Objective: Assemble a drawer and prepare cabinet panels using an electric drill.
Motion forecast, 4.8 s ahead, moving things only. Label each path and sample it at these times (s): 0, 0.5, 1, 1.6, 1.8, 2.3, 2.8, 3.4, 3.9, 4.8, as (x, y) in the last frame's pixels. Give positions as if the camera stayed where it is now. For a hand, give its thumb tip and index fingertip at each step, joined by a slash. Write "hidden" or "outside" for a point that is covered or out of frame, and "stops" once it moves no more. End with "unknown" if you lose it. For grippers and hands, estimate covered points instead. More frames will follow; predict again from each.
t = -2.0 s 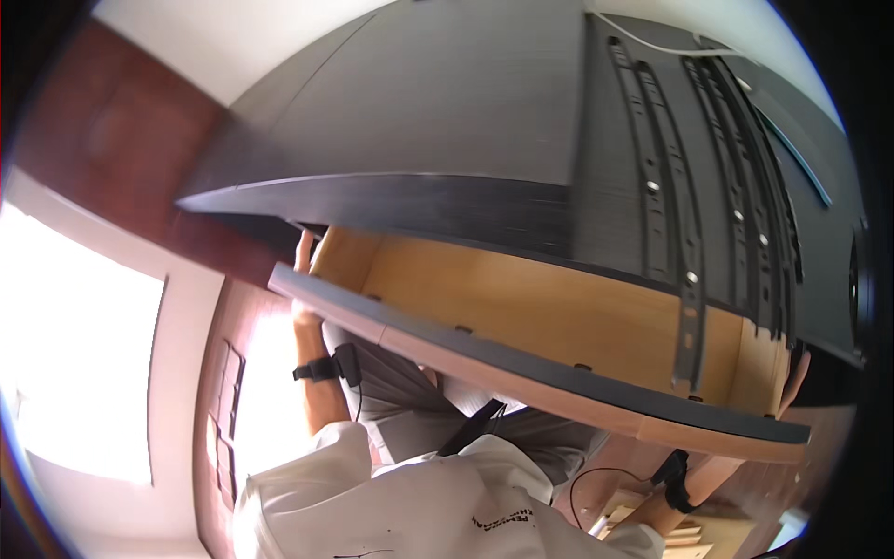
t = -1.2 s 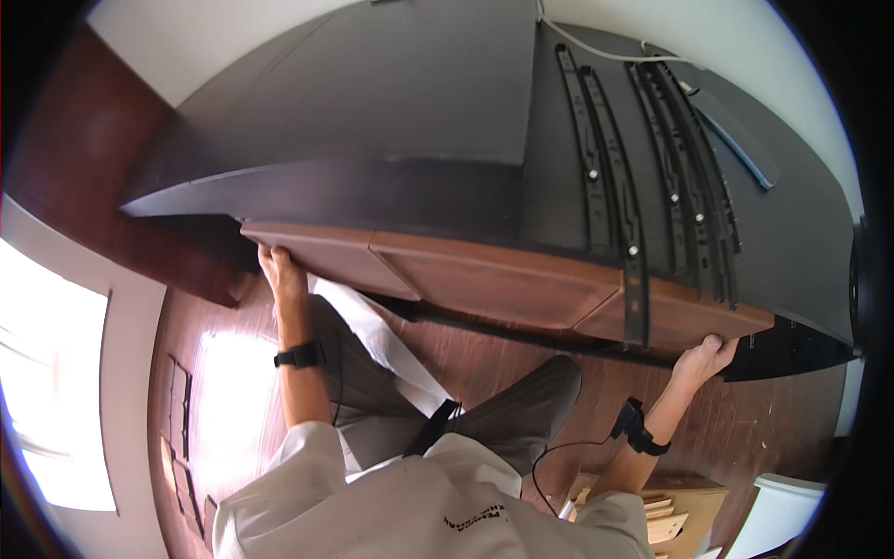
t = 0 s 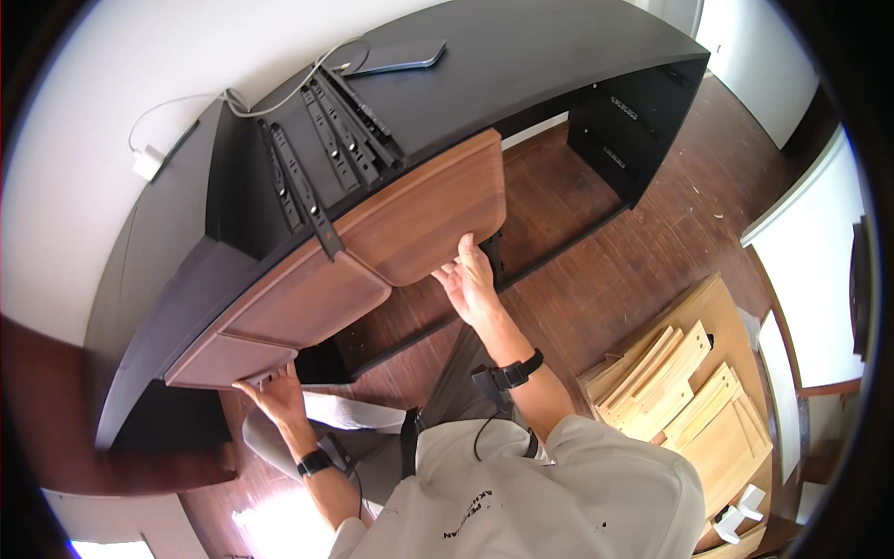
wooden drawer with brown front panel: (324, 291) (412, 343) (403, 368) (415, 359) (424, 370) (371, 379) (429, 331) (409, 364) (398, 386) (413, 385)
left hand: (232, 386)/(252, 352) (313, 467)/(306, 445) (325, 384)/(327, 358) (372, 326)/(379, 305) (354, 331)/(359, 312) (233, 402)/(246, 394) (251, 422)/(262, 425) (220, 392)/(244, 386) (225, 421)/(259, 416) (248, 392)/(263, 379)
right hand: (473, 237)/(444, 234) (528, 363)/(524, 337) (529, 296)/(517, 304) (488, 206)/(467, 231) (495, 203)/(482, 226) (543, 160)/(550, 176) (578, 157)/(580, 164) (650, 191)/(637, 209) (482, 227)/(480, 238) (468, 218)/(467, 208)

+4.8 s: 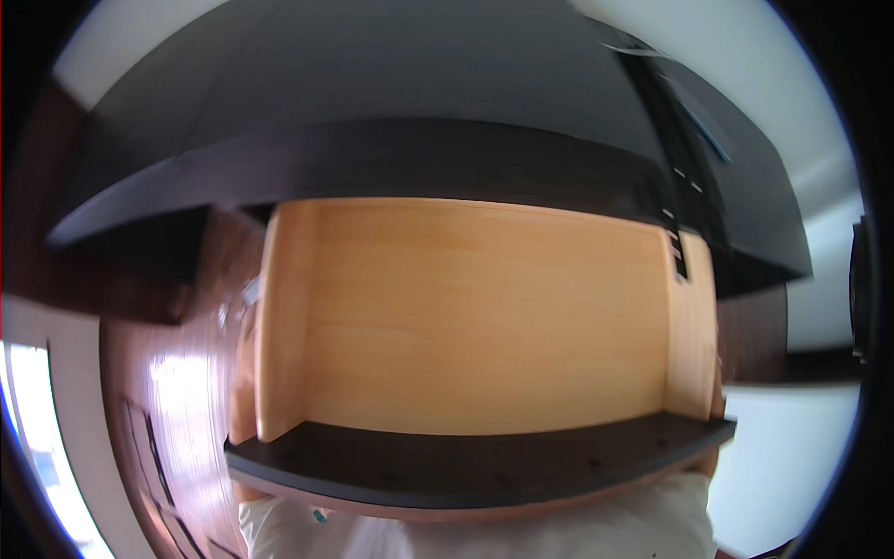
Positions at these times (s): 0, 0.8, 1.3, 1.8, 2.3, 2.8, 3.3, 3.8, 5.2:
wooden drawer with brown front panel: (482, 356) (558, 349) (511, 241) (511, 241) (496, 236) (496, 225) (503, 194) (523, 241) (531, 214)
left hand: (327, 289)/(337, 275) (294, 279)/(287, 252) (227, 301)/(217, 300) (349, 311)/(340, 310) (458, 253)/(458, 258) (433, 263)/(436, 264) (421, 266)/(418, 255) (495, 308)/(496, 287) (390, 306)/(387, 301)
right hand: (603, 243)/(596, 230) (686, 403)/(679, 359) (662, 303)/(666, 300) (563, 328)/(563, 328) (578, 272)/(551, 280) (558, 272)/(540, 274) (558, 258)/(532, 244) (593, 315)/(574, 292) (612, 283)/(577, 261)

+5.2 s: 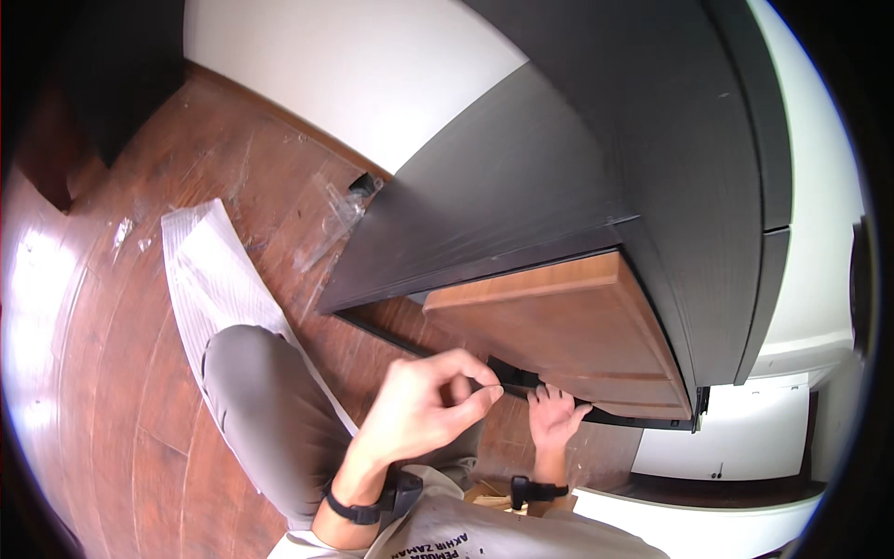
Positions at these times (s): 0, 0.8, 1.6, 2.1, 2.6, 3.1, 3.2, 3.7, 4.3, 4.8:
wooden drawer with brown front panel: (573, 335) (580, 369) (572, 351) (575, 337) (541, 324) (514, 276) (510, 275) (499, 287) (495, 288) (505, 297)
left hand: (481, 390)/(473, 381) (562, 333)/(522, 220) (349, 121)/(335, 78) (371, 142)/(363, 76) (338, 110)/(344, 44) (354, 95)/(345, 31) (372, 96)/(357, 31) (370, 100)/(346, 14) (400, 137)/(328, 26) (409, 188)/(334, 55)
right hand: (591, 408)/(564, 379) (661, 424)/(666, 405) (660, 400)/(656, 380) (657, 395)/(657, 379) (650, 389)/(658, 380) (611, 394)/(613, 375) (611, 395)/(611, 374) (615, 403)/(618, 383) (604, 406)/(619, 383) (608, 407)/(619, 384)

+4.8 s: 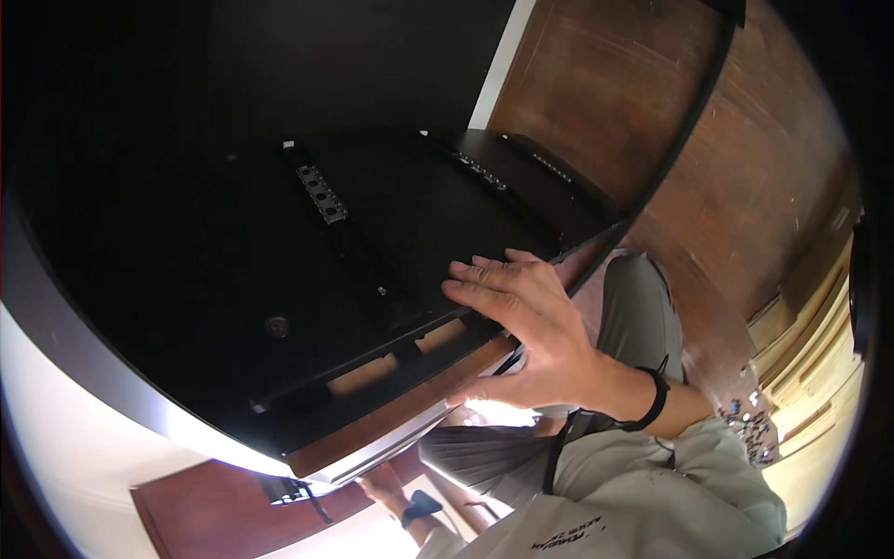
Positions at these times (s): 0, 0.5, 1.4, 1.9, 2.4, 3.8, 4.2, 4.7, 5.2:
wooden drawer with brown front panel: (391, 419) (398, 379) (428, 353) (395, 379) (412, 396) (428, 391) (425, 381) (400, 384) (394, 393)
left hand: (354, 483)/(348, 458) (367, 471)/(355, 457) (416, 428)/(422, 400) (420, 421)/(419, 404) (427, 424)/(430, 409) (425, 430)/(417, 402) (422, 423)/(419, 399) (437, 415)/(443, 386) (409, 430)/(423, 386)
right hand: (461, 393)/(457, 287) (470, 356)/(473, 255) (545, 276)/(531, 235) (488, 345)/(476, 316) (487, 370)/(488, 348) (453, 419)/(474, 396) (466, 270)/(467, 168) (420, 312)/(419, 219) (495, 341)/(506, 321)

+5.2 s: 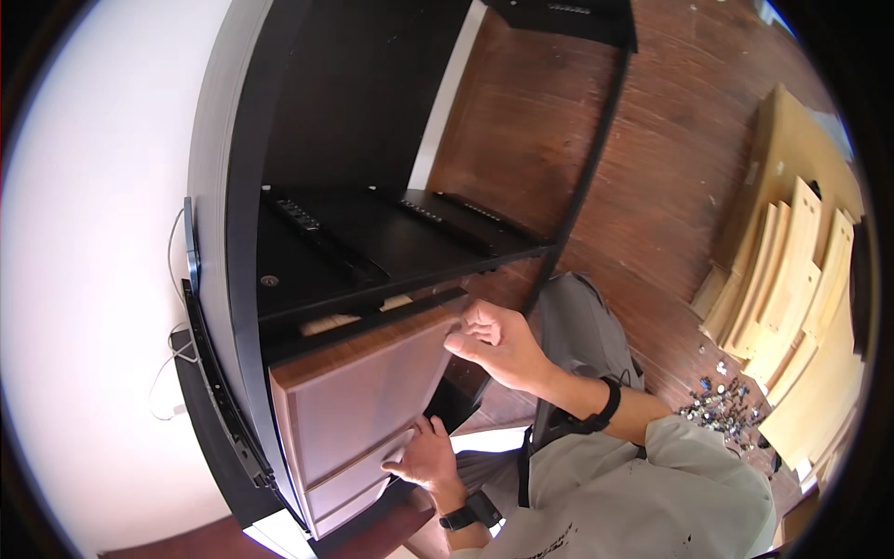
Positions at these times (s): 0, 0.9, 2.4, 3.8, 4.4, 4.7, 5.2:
wooden drawer with brown front panel: (360, 419) (413, 432) (412, 453) (406, 409) (384, 423) (380, 415) (381, 426)
left hand: (379, 465)/(388, 421) (404, 512)/(406, 476) (411, 548)/(413, 517) (389, 490)/(399, 459) (376, 491)/(386, 454) (395, 486)/(411, 458) (425, 489)/(433, 463)
right hand: (448, 343)/(456, 331) (502, 429)/(491, 383) (440, 360)/(477, 352) (491, 260)/(523, 285) (502, 296)/(522, 306) (499, 323)/(518, 330) (499, 326)/(517, 330)

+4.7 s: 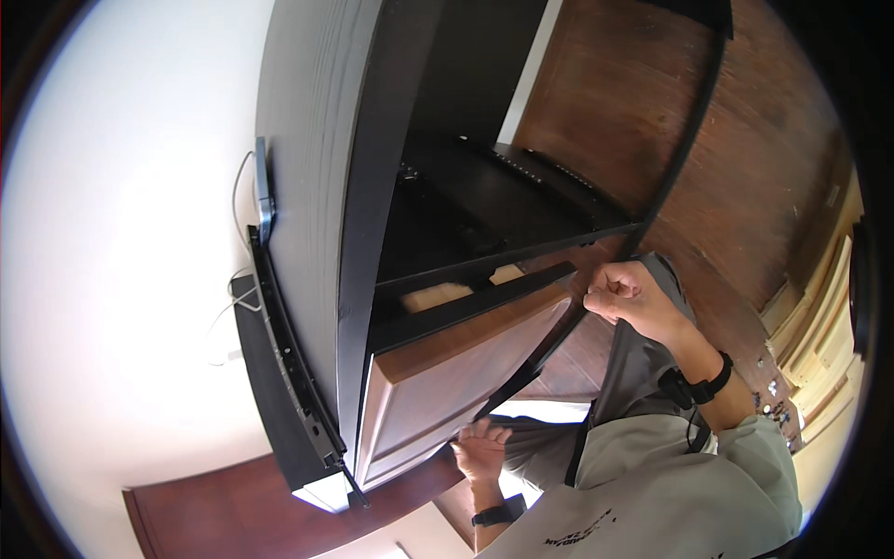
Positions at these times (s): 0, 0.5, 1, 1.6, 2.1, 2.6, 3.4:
left hand: (445, 447)/(466, 420) (473, 454)/(486, 428) (460, 463)/(461, 458) (480, 451)/(479, 446) (487, 545)/(494, 531) outside/(475, 554) (439, 521)/(448, 514)
right hand: (585, 299)/(602, 309) (590, 305)/(604, 311) (573, 363)/(586, 362) (526, 423)/(524, 415) (611, 556)/(627, 543) outside/(736, 557) outside

